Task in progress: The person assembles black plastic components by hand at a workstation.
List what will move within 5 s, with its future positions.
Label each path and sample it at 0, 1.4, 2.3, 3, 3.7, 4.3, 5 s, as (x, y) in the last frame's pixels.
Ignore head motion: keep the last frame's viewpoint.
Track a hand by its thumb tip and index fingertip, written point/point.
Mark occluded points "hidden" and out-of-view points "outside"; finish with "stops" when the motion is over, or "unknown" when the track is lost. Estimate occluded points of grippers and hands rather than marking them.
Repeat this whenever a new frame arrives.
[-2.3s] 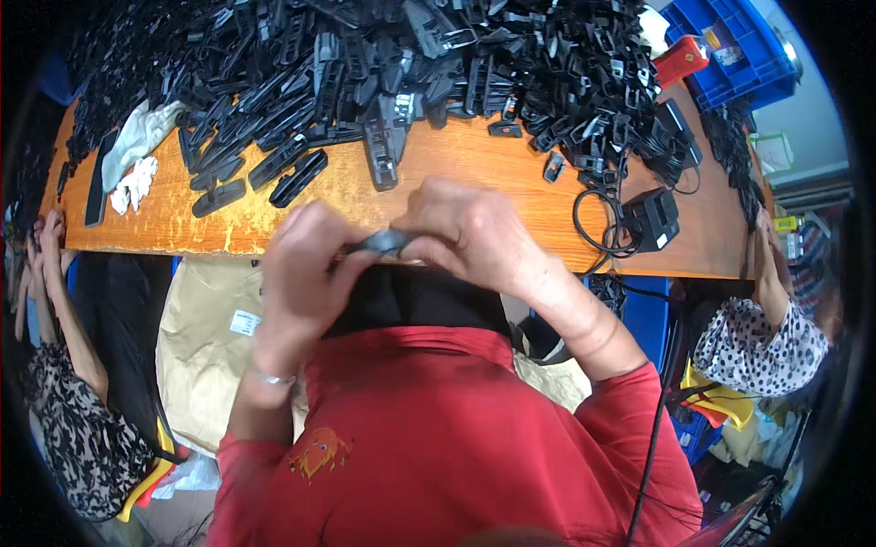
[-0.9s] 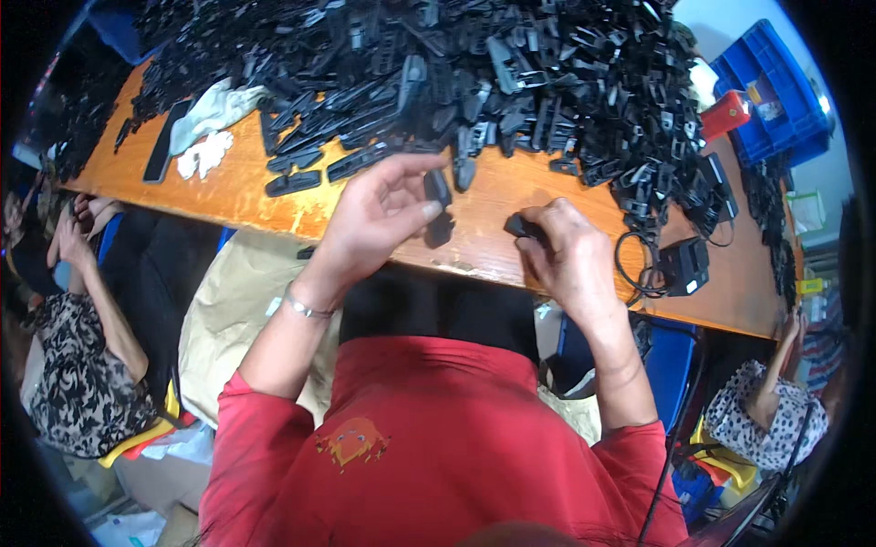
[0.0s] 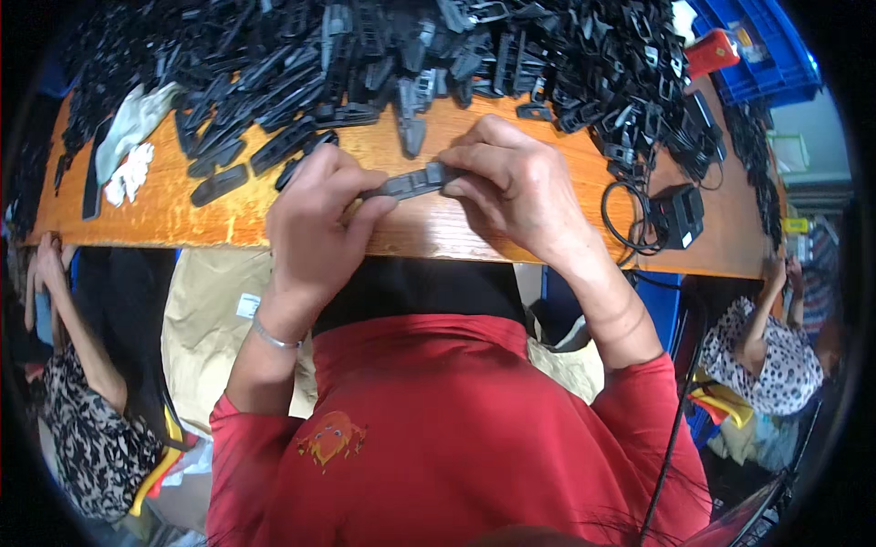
long black plastic clip body: (412, 131) (412, 183) (409, 191) hidden hidden hidden hidden
small black plastic clip piece: (534, 112) (515, 147) (450, 180) hidden hidden hidden hidden
long black plastic clip body: hidden hidden hidden hidden (492, 143) (444, 152) (420, 164)
small black plastic clip piece: hidden hidden hidden hidden hidden (529, 134) (489, 180)
left hand: (378, 203)/(377, 182) (385, 178)/(386, 155) (400, 196)/(392, 181) (248, 270)/(242, 239) (459, 175)/(474, 130) (433, 164)/(422, 152) (385, 149)/(390, 137)
right hand: (456, 180)/(450, 159) (510, 156)/(509, 133) (451, 192)/(447, 167) (582, 121)/(577, 95) (526, 153)/(524, 122) (513, 151)/(519, 122) (494, 196)/(498, 174)

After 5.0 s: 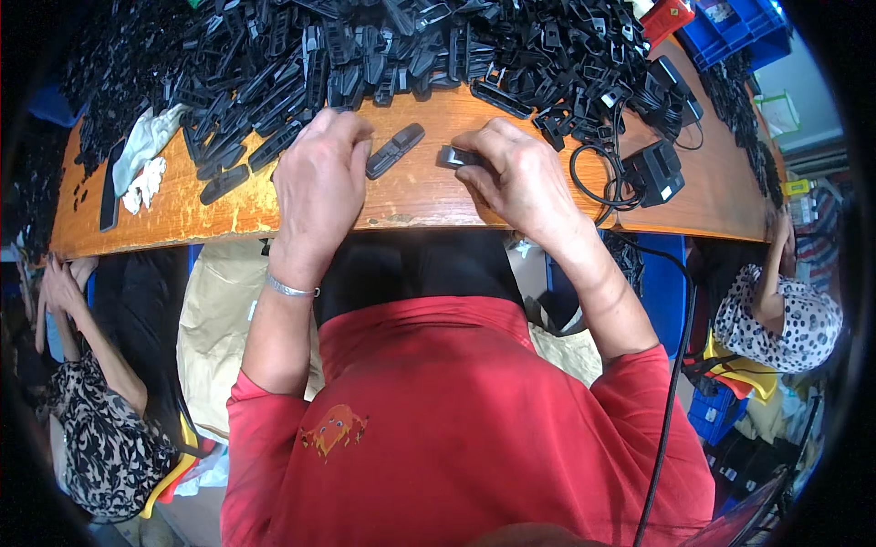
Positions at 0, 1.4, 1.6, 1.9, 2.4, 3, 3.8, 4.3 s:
long black plastic clip body: (394, 150) (358, 205) hidden hidden hidden hidden hidden hidden
small black plastic clip piece: (457, 157) (382, 200) hidden hidden hidden hidden hidden hidden
long black plastic clip body: (501, 98) (501, 98) (496, 93) (459, 128) (434, 140) (378, 175) (391, 171) (387, 171)
small black plastic clip piece: hidden hidden hidden hidden (496, 139) (475, 145) (443, 156) (412, 162)
left hand: (363, 140)/(366, 130) (332, 219)/(322, 207) (229, 267)/(224, 250) (374, 180)/(373, 165) (422, 146)/(420, 139) (386, 184)/(377, 169) (381, 182)/(374, 160) (394, 179)/(382, 169)
right hand: (464, 171)/(465, 151) (411, 191)/(408, 174) (510, 115)/(513, 101) (487, 139)/(493, 130) (490, 148)/(493, 130) (481, 137)/(482, 133) (452, 171)/(450, 149) (418, 174)/(413, 164)

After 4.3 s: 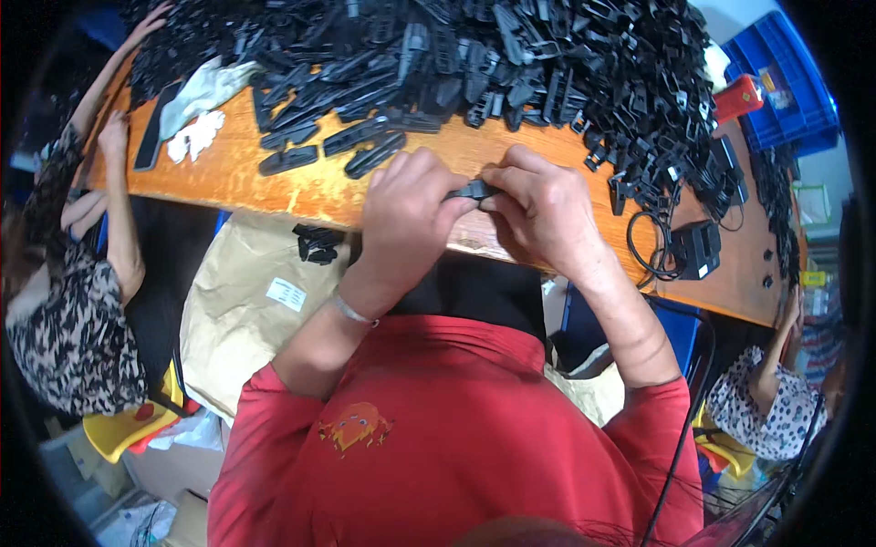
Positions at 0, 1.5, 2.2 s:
small black plastic clip piece: hidden (540, 169) (485, 175)
left hand: (465, 200)/(456, 187) (450, 199)/(454, 175) (427, 191)/(418, 174)
right hand: (489, 201)/(489, 191) (554, 182)/(545, 154) (495, 187)/(497, 162)

